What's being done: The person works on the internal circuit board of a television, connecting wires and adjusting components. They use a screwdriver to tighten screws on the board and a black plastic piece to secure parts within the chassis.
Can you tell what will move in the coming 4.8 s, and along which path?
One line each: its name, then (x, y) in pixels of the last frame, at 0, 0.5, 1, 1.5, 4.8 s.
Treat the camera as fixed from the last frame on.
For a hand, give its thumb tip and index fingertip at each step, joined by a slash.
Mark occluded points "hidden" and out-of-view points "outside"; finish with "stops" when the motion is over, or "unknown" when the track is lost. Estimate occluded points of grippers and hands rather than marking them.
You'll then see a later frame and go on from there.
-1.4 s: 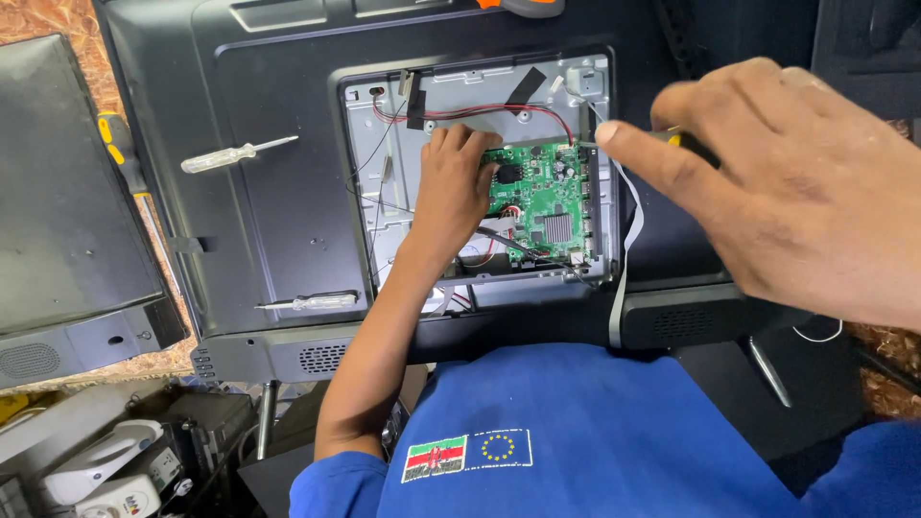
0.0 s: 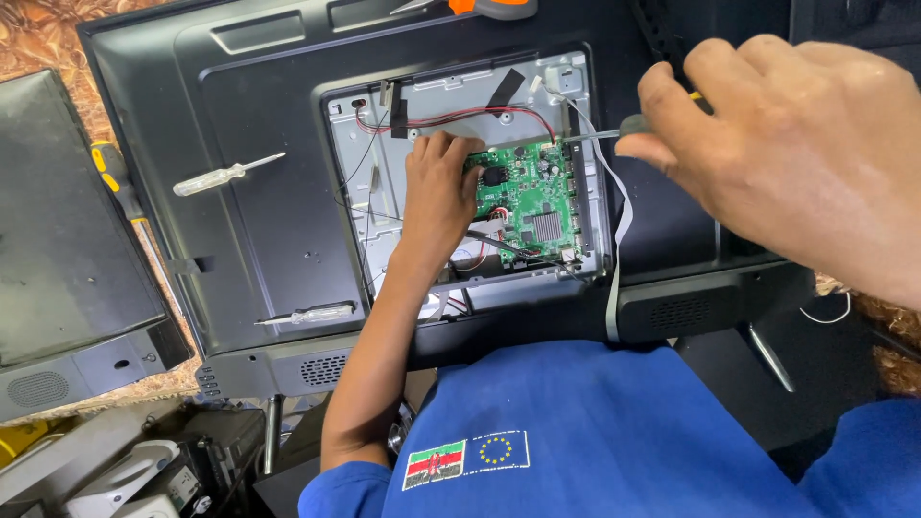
yellow and black screwdriver: (638, 125) (666, 110) (661, 121) (668, 97) outside
left hand: (475, 170)/(481, 149) (476, 169)/(481, 148) (475, 169)/(482, 147) (476, 169)/(483, 146) (589, 227)/(602, 247)
right hand: (617, 145)/(682, 94) (653, 165)/(596, 77) (705, 125)/(585, 101) (617, 121)/(664, 80) outside

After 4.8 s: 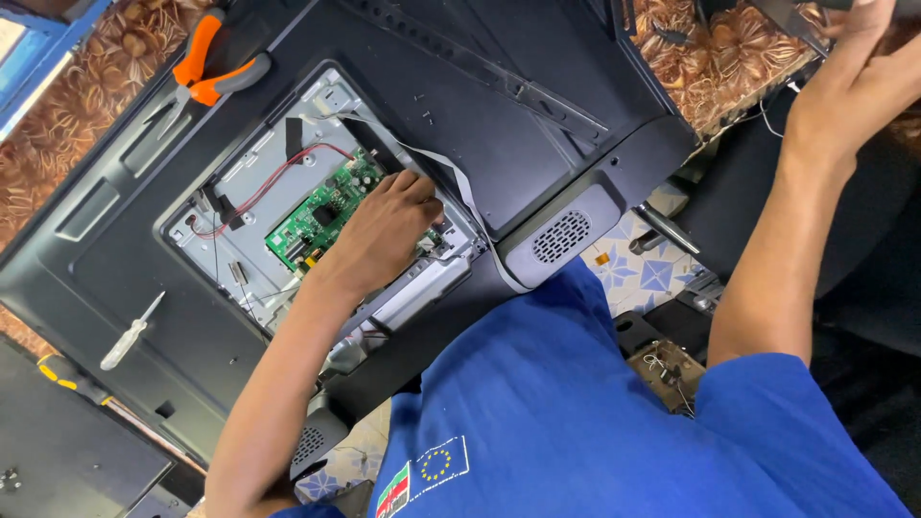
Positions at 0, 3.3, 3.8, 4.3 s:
yellow and black screwdriver: (789, 17) (521, 233) (441, 259) (435, 261)
left hand: (405, 220)/(431, 229) (429, 277)/(412, 262) stops
right hand: (866, 12)/outside (568, 234)/(594, 201) (450, 264)/(452, 241) (438, 276)/(448, 247)

